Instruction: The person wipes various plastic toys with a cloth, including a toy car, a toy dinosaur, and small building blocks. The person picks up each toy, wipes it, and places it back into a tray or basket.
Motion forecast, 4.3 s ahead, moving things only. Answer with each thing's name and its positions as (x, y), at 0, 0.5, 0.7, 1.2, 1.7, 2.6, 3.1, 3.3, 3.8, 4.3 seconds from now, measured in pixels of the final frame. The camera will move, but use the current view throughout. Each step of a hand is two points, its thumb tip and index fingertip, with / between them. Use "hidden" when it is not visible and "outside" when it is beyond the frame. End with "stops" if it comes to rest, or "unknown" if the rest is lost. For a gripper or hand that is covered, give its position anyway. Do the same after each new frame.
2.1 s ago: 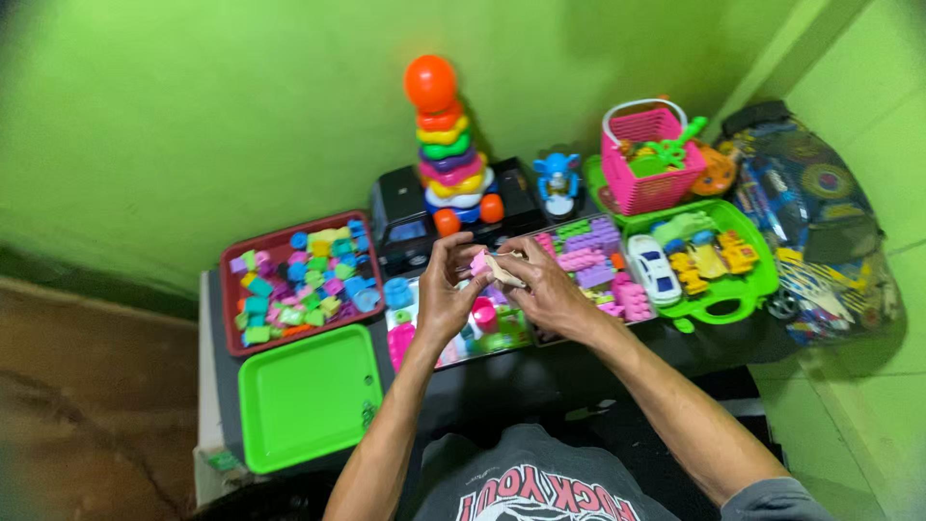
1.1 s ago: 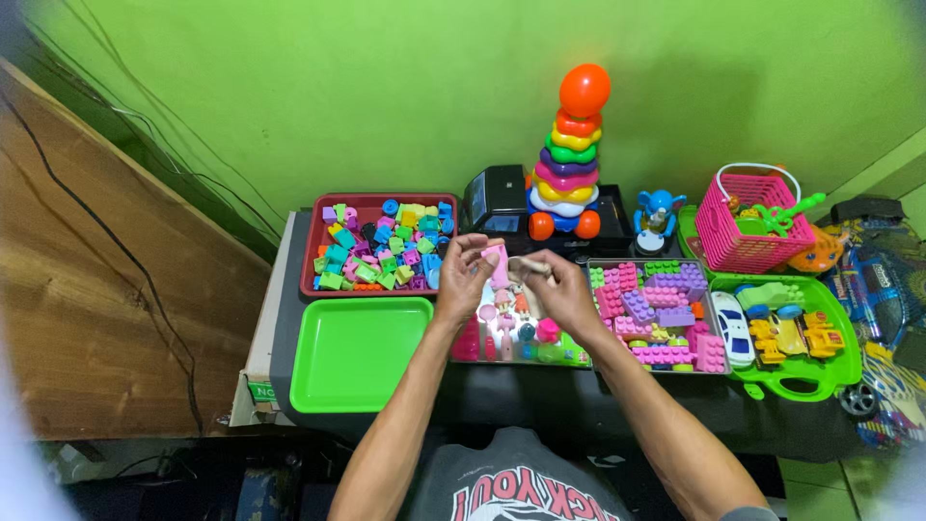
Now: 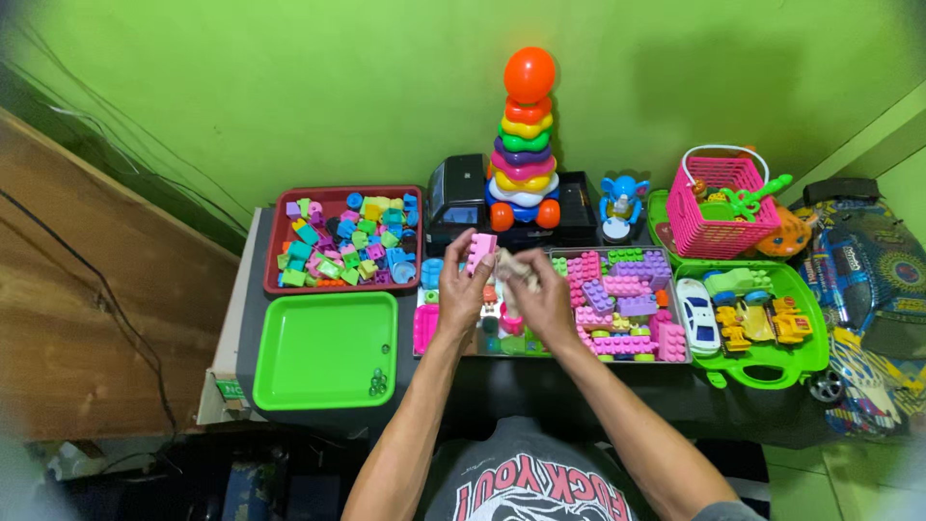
pink building block: (480, 252) (478, 257) (472, 252) (498, 262) (519, 271) (669, 281) (651, 283) stops
beige cloth: (514, 269) (515, 266) (513, 251) (515, 225) (537, 240) (688, 304) (631, 308) (497, 310) (407, 294) (391, 270)
left hand: (492, 258)/(476, 232) (485, 265)/(475, 235) (484, 263)/(461, 234) (514, 273)/(484, 234) (531, 284)/(511, 249) (627, 301)/(619, 257) (535, 312)/(541, 283) (489, 319)/(485, 282) (381, 300)/(361, 273) (339, 265)/(318, 243)
right hand: (505, 276)/(509, 267) (515, 257)/(505, 254) (512, 247)/(506, 244) (516, 231)/(515, 225) (536, 243)/(532, 235) (664, 292)/(689, 289) (619, 290)/(624, 296) (513, 280)/(508, 279) (409, 289)/(415, 273) (392, 268)/(400, 259)

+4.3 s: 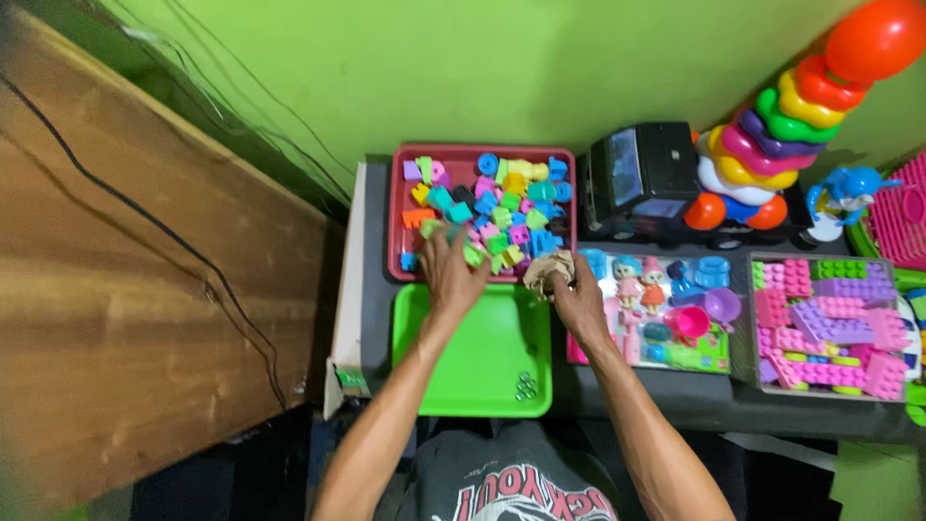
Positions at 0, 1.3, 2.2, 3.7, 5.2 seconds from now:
beige cloth: (548, 271) (497, 273) (512, 290) (610, 295) (827, 412)
small dark gray toy car: (463, 194) hidden (461, 231) hidden hidden
left hand: (485, 257)/(462, 227) (454, 222)/(472, 205) (463, 242)/(460, 231) (589, 307)/(582, 283) (767, 373)/(765, 370)
right hand: (554, 271)/(557, 258) (504, 281)/(508, 264) (515, 294)/(519, 281) (612, 296)/(613, 279) (816, 413)/(844, 385)

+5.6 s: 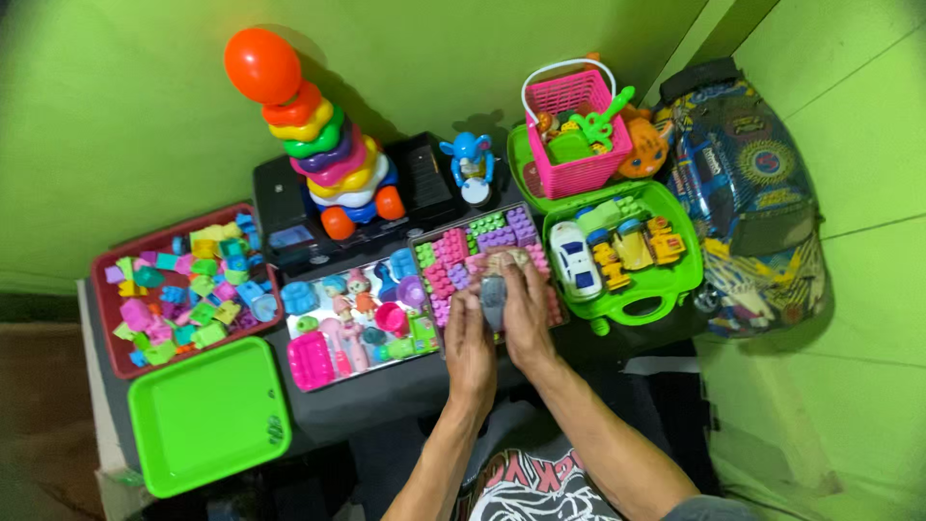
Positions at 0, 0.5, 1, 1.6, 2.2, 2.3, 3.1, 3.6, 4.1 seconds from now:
beige cloth: (502, 262) (511, 250) (503, 260) (545, 276) (668, 307) (715, 308) (720, 269) (491, 297) (291, 307)
small dark gray toy car: (492, 300) (489, 269) (483, 262) (477, 256) (628, 285) (673, 287) (666, 284) stops
left hand: (471, 297)/(486, 288) (483, 266)/(489, 223) (490, 244)/(527, 221) (452, 226)/(477, 215) (600, 286)/(584, 250) (607, 288)/(589, 254) (582, 296)/(568, 272) (494, 315)/(480, 283) (265, 297)/(255, 276)
right hand: (512, 256)/(488, 254) (511, 252)/(493, 231) (512, 264)/(501, 224) (545, 279)/(532, 256) (650, 293)/(656, 283) (691, 302)/(701, 292) (712, 271)/(711, 262) (504, 307)/(482, 271) (287, 312)/(284, 292)

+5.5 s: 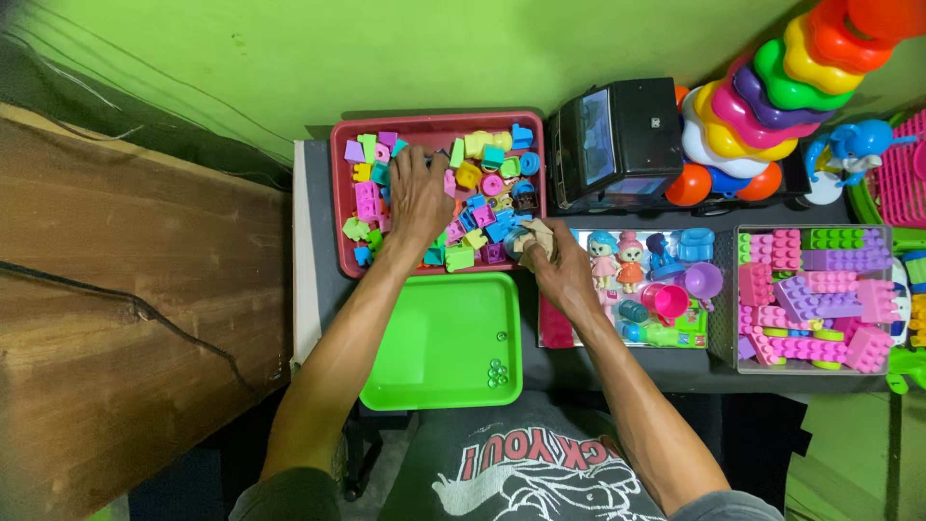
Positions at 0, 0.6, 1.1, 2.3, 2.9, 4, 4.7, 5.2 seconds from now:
beige cloth: (534, 239) (529, 236) (533, 239) (558, 239) (506, 242) (553, 267) (624, 274) (585, 321)
rainbow dinosaur pop-it toy: hidden hidden (508, 176) (433, 175) (449, 220) (484, 252) (565, 252) (510, 244)
left hand: (440, 187)/(442, 161) (501, 192)/(479, 168) (509, 203)/(485, 181) (407, 146)/(401, 177) (420, 192)/(414, 215) (437, 220)/(455, 204) (483, 241)/(484, 209) (440, 226)/(506, 187)
right hand: (532, 240)/(538, 222) (527, 240)/(534, 223) (533, 244)/(538, 222) (565, 241)/(573, 215) (515, 255)/(520, 215) (540, 264)/(544, 243) (595, 263)/(601, 247) (558, 316)/(575, 285)

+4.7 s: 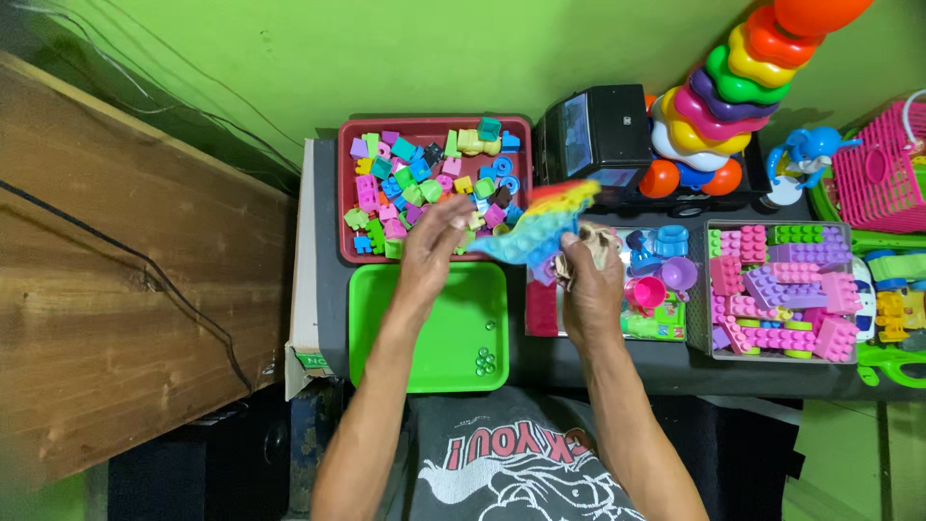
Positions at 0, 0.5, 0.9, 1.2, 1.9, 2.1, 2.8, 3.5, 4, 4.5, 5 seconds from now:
beige cloth: (590, 247) (554, 284) (624, 268) (664, 276) (770, 290) (770, 282) (783, 263) (792, 290) (745, 268) (717, 239) (655, 242)
rainbow dinosaur pop-it toy: (538, 229) (490, 220) (544, 230) (583, 234) (679, 245) (689, 249) (703, 266) (719, 265) (666, 241) (626, 239) (570, 236)
left hand: (465, 216)/(468, 194) (428, 202)/(487, 170) (459, 205)/(550, 182) (549, 213)/(550, 192) (622, 206)/(625, 193) (644, 210)/(643, 207) (704, 259)/(714, 215) (721, 264)/(733, 224) (657, 243)/(669, 199) (614, 221)/(626, 189) (548, 212)/(584, 184)
right hand: (564, 237)/(571, 225) (530, 280)/(545, 251) (589, 254)/(600, 248) (632, 256)/(645, 250) (742, 272)/(750, 270) (743, 268)/(751, 268) (763, 259)/(776, 237) (774, 294)/(787, 245) (731, 261)/(731, 233) (707, 227)/(719, 204) (636, 254)/(659, 217)

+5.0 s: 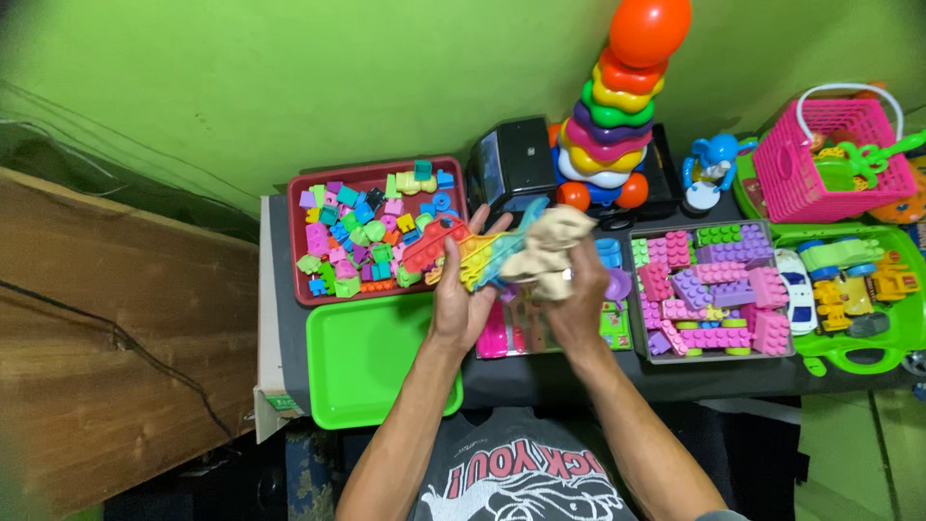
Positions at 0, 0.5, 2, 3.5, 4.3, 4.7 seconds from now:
beige cloth: (547, 253) (489, 286) (418, 292) (416, 299) (473, 307) (518, 286)
rainbow dinosaur pop-it toy: (475, 256) (440, 257) (427, 264) (436, 267) (422, 271) (434, 275)
left hand: (445, 237)/(486, 208) (409, 239)/(452, 210) (376, 264)/(448, 232) (371, 256)/(447, 228) (327, 258)/(398, 217) (334, 249)/(404, 214)
right hand: (534, 266)/(545, 230) (492, 285)/(488, 262) (445, 320)/(420, 294) (442, 323)/(418, 299) (481, 308)/(475, 284) (504, 287)/(503, 269)

